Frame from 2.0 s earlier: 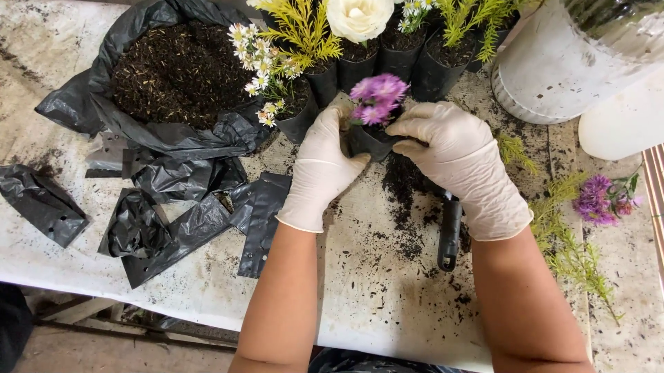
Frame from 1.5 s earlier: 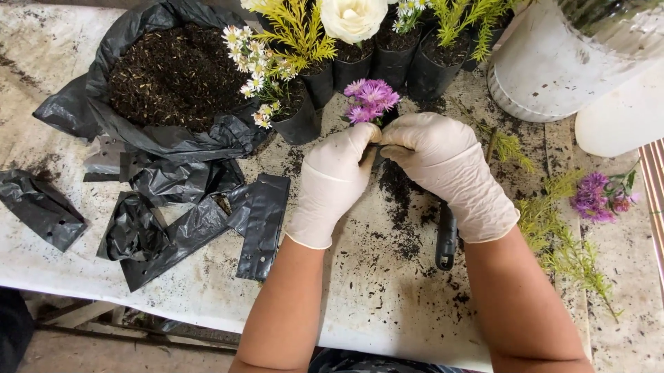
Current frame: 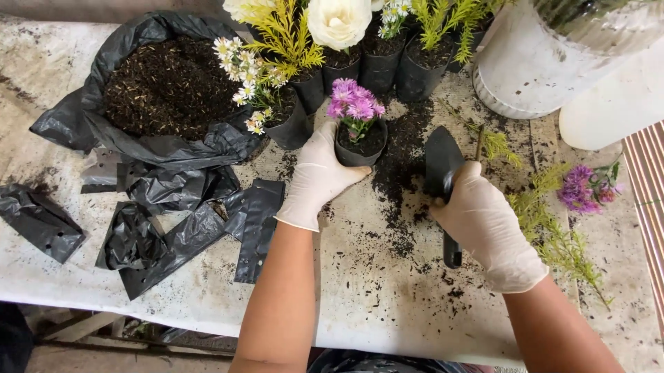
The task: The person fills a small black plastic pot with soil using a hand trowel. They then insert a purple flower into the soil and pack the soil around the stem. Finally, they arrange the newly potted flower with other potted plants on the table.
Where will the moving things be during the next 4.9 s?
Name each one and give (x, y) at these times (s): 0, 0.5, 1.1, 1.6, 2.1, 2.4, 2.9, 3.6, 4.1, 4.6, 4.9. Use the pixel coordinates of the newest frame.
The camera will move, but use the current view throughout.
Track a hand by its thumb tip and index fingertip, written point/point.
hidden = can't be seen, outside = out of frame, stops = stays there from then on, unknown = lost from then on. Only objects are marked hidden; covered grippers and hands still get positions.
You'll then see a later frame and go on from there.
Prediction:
black hand trowel: (445, 178) (497, 171) stops
thin wooden stick: (479, 145) (474, 205) stops
left hand: (369, 168)/(345, 134) (374, 173)/(344, 106) (356, 134)/(324, 78) (314, 121)/(333, 91) (315, 121)/(341, 94) (319, 120)/(343, 98) (348, 122)/(341, 100) (365, 136)/(348, 109) (375, 166)/(345, 107) (384, 162)/(351, 104) (381, 165)/(350, 102)
right hand: (433, 201)/(460, 190) (429, 156)/(435, 133) (398, 165)/(393, 150) (389, 144)/(384, 120) (373, 135)/(372, 119) (379, 138)/(373, 118) (401, 141)/(383, 117) (403, 156)/(368, 137) (412, 147)/(376, 121) (369, 194)/(400, 130) (378, 177)/(390, 144)

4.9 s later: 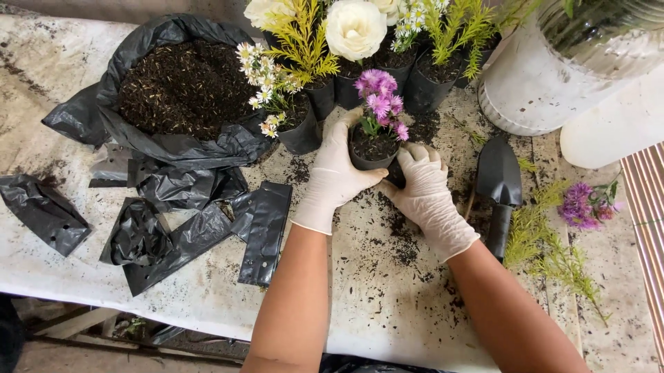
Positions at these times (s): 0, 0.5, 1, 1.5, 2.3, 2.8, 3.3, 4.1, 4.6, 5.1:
small black pot with purple flower: (375, 133) (388, 125) (385, 122) (378, 125) (378, 128) (376, 127) (377, 127) (379, 127) (375, 126) (381, 127)
left hand: (387, 173)/(360, 112) (425, 150)/(350, 66) (411, 131)/(354, 64) (395, 134)/(362, 86) (390, 133)/(371, 86) (387, 133)/(367, 85) (399, 174)/(357, 87) (398, 171)/(364, 109) (388, 168)/(361, 108) (399, 163)/(366, 101)
right hand: (383, 185)/(396, 154) (412, 190)/(410, 171) (426, 169)/(423, 153) (395, 110)/(404, 94) (422, 116)/(405, 100) (404, 122)/(396, 107) (430, 137)/(408, 106) (390, 219)/(445, 167) (382, 182)/(400, 140) (398, 177)/(411, 173)

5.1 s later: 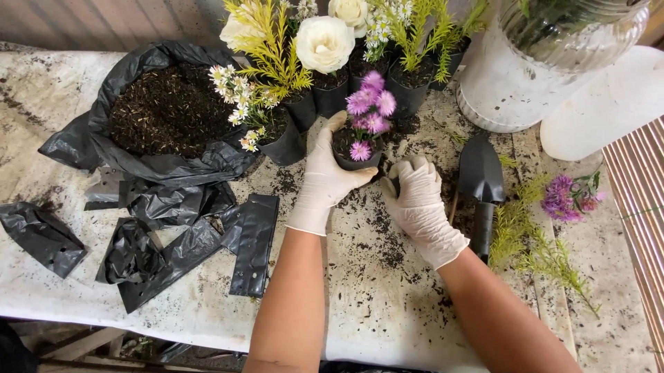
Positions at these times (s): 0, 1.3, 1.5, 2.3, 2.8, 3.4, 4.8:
small black pot with purple flower: (359, 135) (365, 141) (365, 138) (369, 140) (367, 149) (364, 149) (325, 126)
left hand: (379, 169)/(342, 111) (379, 131)/(356, 87) (376, 130)/(357, 90) (380, 138)/(349, 89) (325, 139)/(353, 112) (324, 155)/(352, 134) (347, 149)/(309, 109)
right hand: (383, 182)/(395, 177) (438, 87)/(423, 96) (448, 67)/(408, 72) (445, 116)/(396, 112) (423, 148)/(403, 115) (387, 177)/(378, 143) (562, 298)/(572, 280)

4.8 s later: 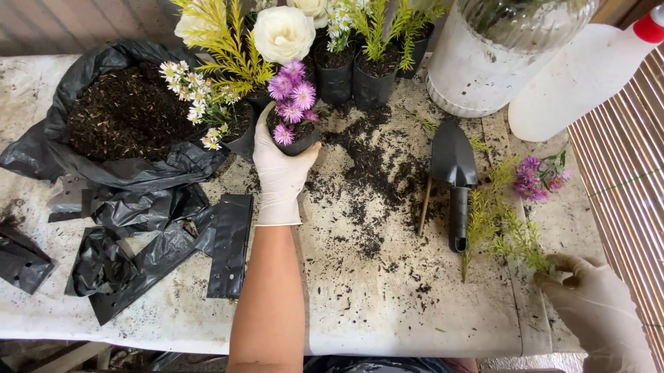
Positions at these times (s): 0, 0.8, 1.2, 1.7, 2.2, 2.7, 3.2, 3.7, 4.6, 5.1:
black hand trowel: (455, 178) (455, 178) (455, 178) (455, 178) (455, 178) (455, 178) (451, 174) (608, 242) (594, 339) (567, 261)
bunch of purple flowers and green sprigs: (517, 205) (522, 207) (539, 180) (565, 182) (506, 218) (501, 174) (421, 106) (437, 122) (443, 108) (335, 167)
left hand: (318, 143)/(276, 103) (316, 146)/(236, 124) (409, 141)/(423, 111) (407, 130)/(415, 122) (394, 126)/(398, 122) (497, 235)/(465, 185) (418, 130)/(409, 120) (404, 141)/(408, 111) (422, 134)/(414, 106) (310, 165)/(329, 154)
right hand: (534, 276)/(544, 257) (576, 285)/(581, 276) (603, 185)/(600, 174) (591, 188)/(592, 181) (468, 260)/(487, 268) (462, 215)/(472, 221) (449, 221)/(470, 184) (587, 289)/(613, 248) outside (587, 302)/(567, 291)

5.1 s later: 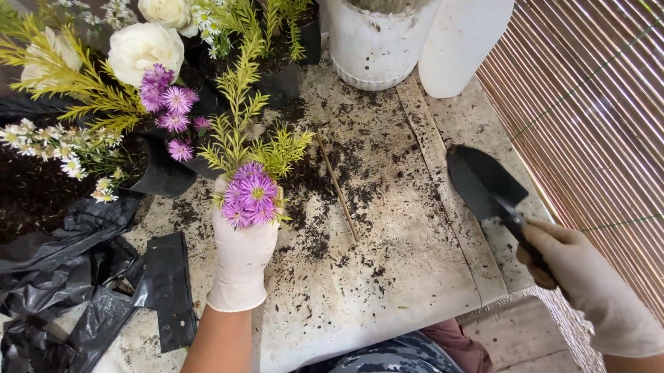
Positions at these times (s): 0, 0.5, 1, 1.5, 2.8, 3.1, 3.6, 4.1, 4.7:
black hand trowel: (500, 203) (571, 213) (570, 287) (528, 256) (628, 227) (501, 270) (361, 210) (443, 171) (393, 172)
bunch of purple flowers and green sprigs: (251, 178) (242, 185) (240, 190) (240, 191) (239, 189) (245, 188) (246, 177) (237, 182) (242, 182)
left hand: (221, 185)/(241, 167) (240, 199)/(236, 180) (248, 208)/(232, 178) (208, 191)/(234, 165) (259, 211)/(232, 184) (226, 196)/(234, 171) (259, 194)/(243, 170) (224, 186)/(232, 161) (256, 190)/(241, 162)
right hand: (525, 237)/(508, 231) (583, 271)/(604, 231) (606, 333)/(602, 286) (552, 299)/(550, 264) (613, 269)/(615, 247) (507, 314)/(503, 288) (388, 246)/(393, 218) (452, 219)/(482, 162) (425, 215)/(413, 186)

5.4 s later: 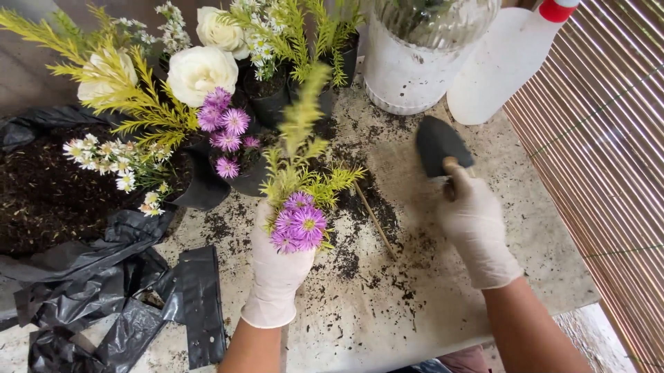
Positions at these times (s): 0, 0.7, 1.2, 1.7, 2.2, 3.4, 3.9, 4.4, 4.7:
black hand trowel: (445, 155) (386, 159) (477, 170) (548, 165) (585, 194) (436, 269) (490, 230) (515, 332) (415, 254)
bunch of purple flowers and green sprigs: (299, 205) (299, 205) (297, 206) (304, 208) (298, 209) (298, 197) (289, 203) (289, 203) (282, 193)
left hand: (308, 211)/(287, 179) (309, 214)/(285, 183) (313, 216)/(288, 184) (321, 223)/(295, 185) (315, 226)/(291, 188) (304, 214)/(294, 185) (306, 216)/(288, 184) (280, 208)/(284, 189) (251, 197)/(268, 178)
right hand: (439, 197)/(437, 169) (401, 193)/(399, 170) (465, 215)/(467, 185) (551, 210)/(544, 182) (582, 242)/(568, 217) (462, 326)/(458, 287) (489, 281)/(479, 250) outside/(512, 355) (434, 315)/(423, 276)

